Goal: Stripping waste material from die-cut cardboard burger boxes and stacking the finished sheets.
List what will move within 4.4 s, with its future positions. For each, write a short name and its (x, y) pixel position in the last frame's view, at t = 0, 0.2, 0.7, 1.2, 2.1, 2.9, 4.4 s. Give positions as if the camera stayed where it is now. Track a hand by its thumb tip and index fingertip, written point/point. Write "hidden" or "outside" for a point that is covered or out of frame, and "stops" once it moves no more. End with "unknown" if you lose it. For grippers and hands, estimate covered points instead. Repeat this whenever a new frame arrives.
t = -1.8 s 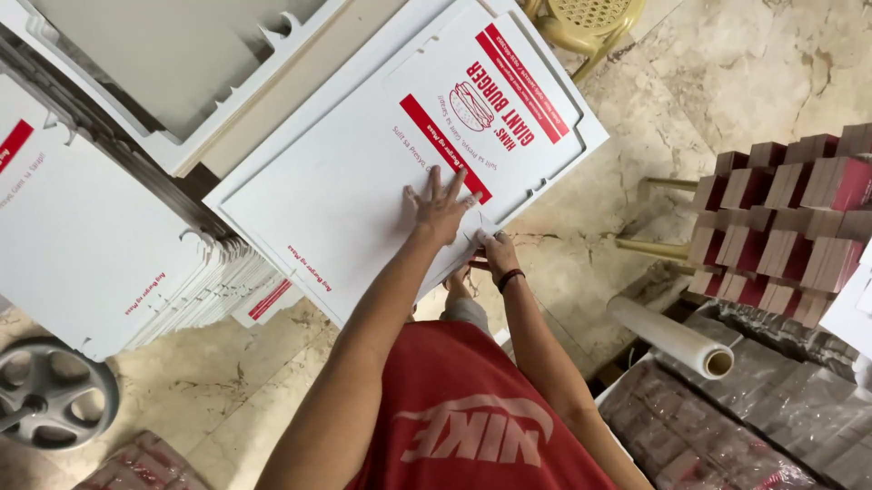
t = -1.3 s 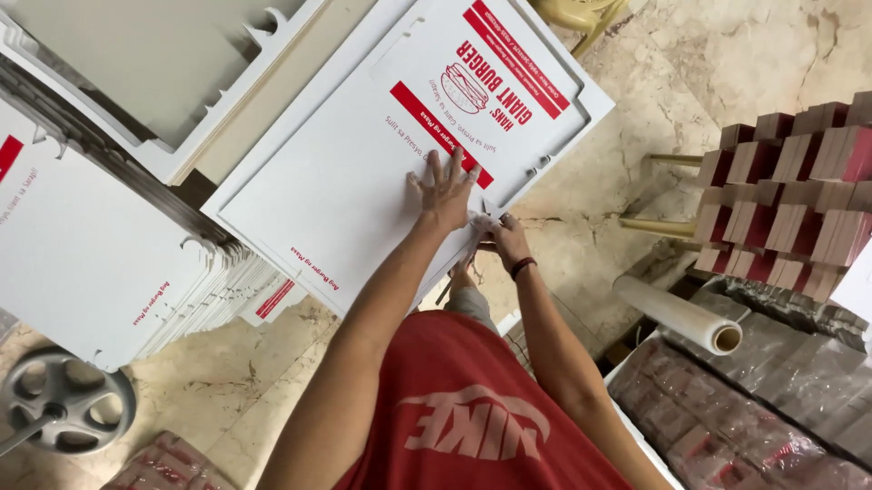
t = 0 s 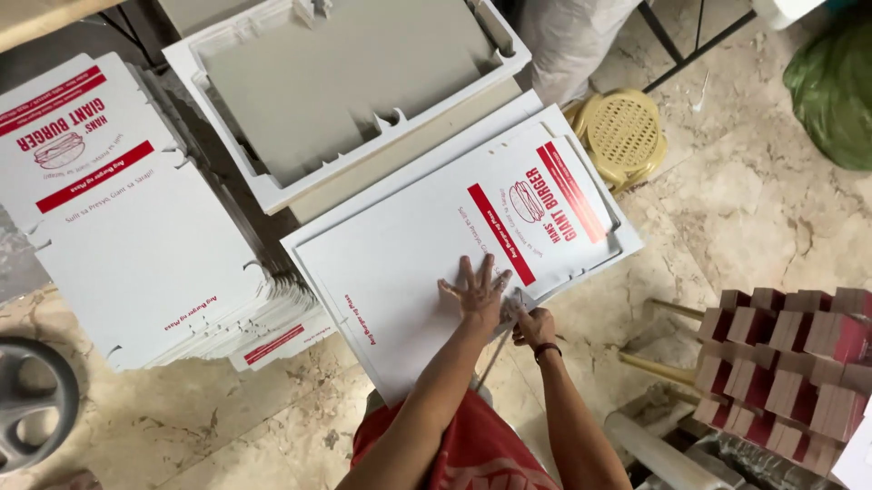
bunch of printed die-cut burger box sheets: (456, 252) (459, 253) (473, 252) (482, 238) (466, 265) (454, 262) (457, 259)
left hand: (486, 306)/(508, 270) (485, 311)/(508, 274) (500, 325)/(509, 270) (494, 308)/(509, 274) (388, 376)/(404, 324) (379, 349)/(412, 309) (362, 344)/(410, 301)
right hand: (515, 300)/(513, 326) (516, 301)/(518, 320) (514, 304)/(520, 334) (512, 306)/(507, 316) (399, 392)/(402, 398) (395, 388)/(397, 406) (356, 376)/(357, 386)

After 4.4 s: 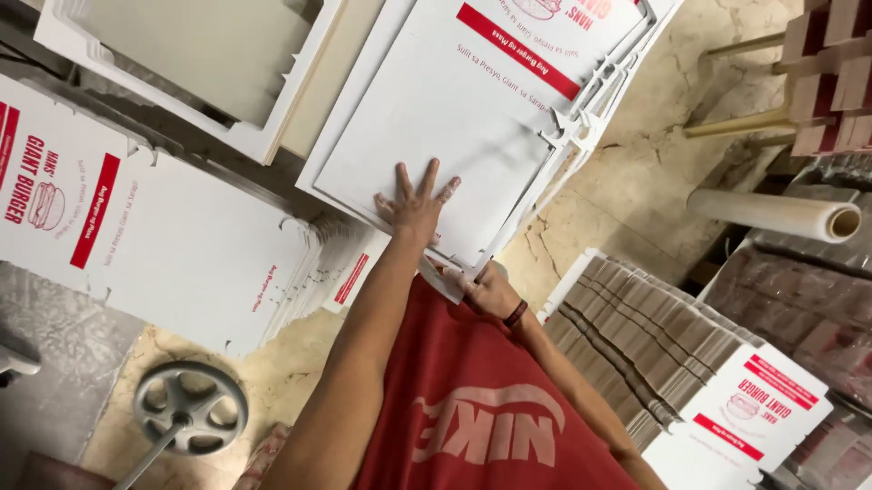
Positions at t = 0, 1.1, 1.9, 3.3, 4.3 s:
bunch of printed die-cut burger box sheets: (484, 102) (490, 116) (700, 176) (501, 105) (484, 97)
left hand: (430, 240)/(454, 176) (385, 131)/(360, 111) (558, 161)/(569, 158) (465, 261)/(443, 250) (634, 13)/outside
right hand: (442, 270)/(447, 278) (541, 193)/(547, 192) (844, 320)/(850, 293) outside outside

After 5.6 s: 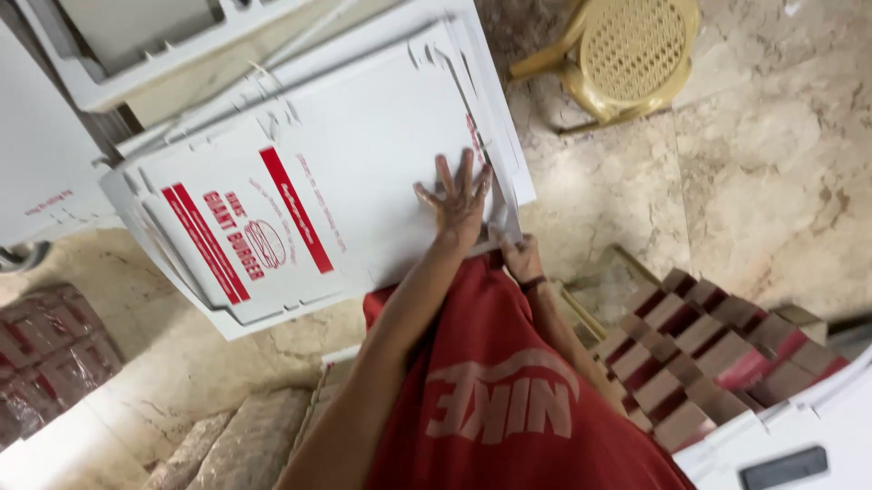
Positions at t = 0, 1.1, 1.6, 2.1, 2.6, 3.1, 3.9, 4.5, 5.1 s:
bunch of printed die-cut burger box sheets: (320, 191) (339, 187) (349, 175) (367, 172) (367, 182) (375, 178) (335, 198) (341, 206) (341, 206)
white cardboard waste trim frame: hidden hidden hidden hidden hidden hidden (206, 124) (206, 154) (324, 244)
left hand: (464, 223)/(489, 170) (437, 223)/(449, 191) (355, 272)/(365, 217) (341, 274)/(356, 218) (328, 255)/(353, 218) (306, 248)/(303, 218) (144, 204)/(120, 185) (150, 222)/(149, 222) (127, 267)/(116, 279)
right hand: (494, 236)/(500, 244) (503, 241)/(498, 247) (365, 271)/(378, 265) (380, 265)/(390, 269) (387, 268)/(396, 264) (370, 284)/(388, 268) (452, 337)/(455, 335) (453, 309)/(466, 305) (528, 255)/(535, 253)

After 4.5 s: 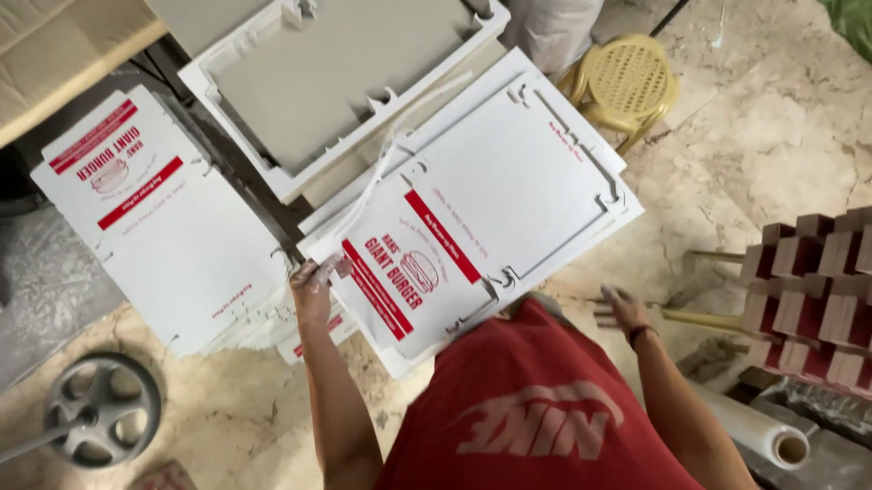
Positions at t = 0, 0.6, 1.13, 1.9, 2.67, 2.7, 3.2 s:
white cardboard waste trim frame: (368, 197) (465, 254) (479, 226) (470, 217) (479, 199) (478, 195) (491, 172)
left hand: (329, 266)/(327, 267) (316, 306)/(310, 317) (314, 268)/(320, 277) (343, 257)/(335, 244) (340, 208)/(331, 205) (342, 207)/(331, 204) (344, 190)/(350, 193)
right hand: (592, 286)/(598, 289) (634, 223)/(637, 225) (652, 215)/(665, 217) (635, 208)/(637, 208) (650, 178)/(656, 178) (649, 177)/(654, 176) (672, 159)/(677, 148)

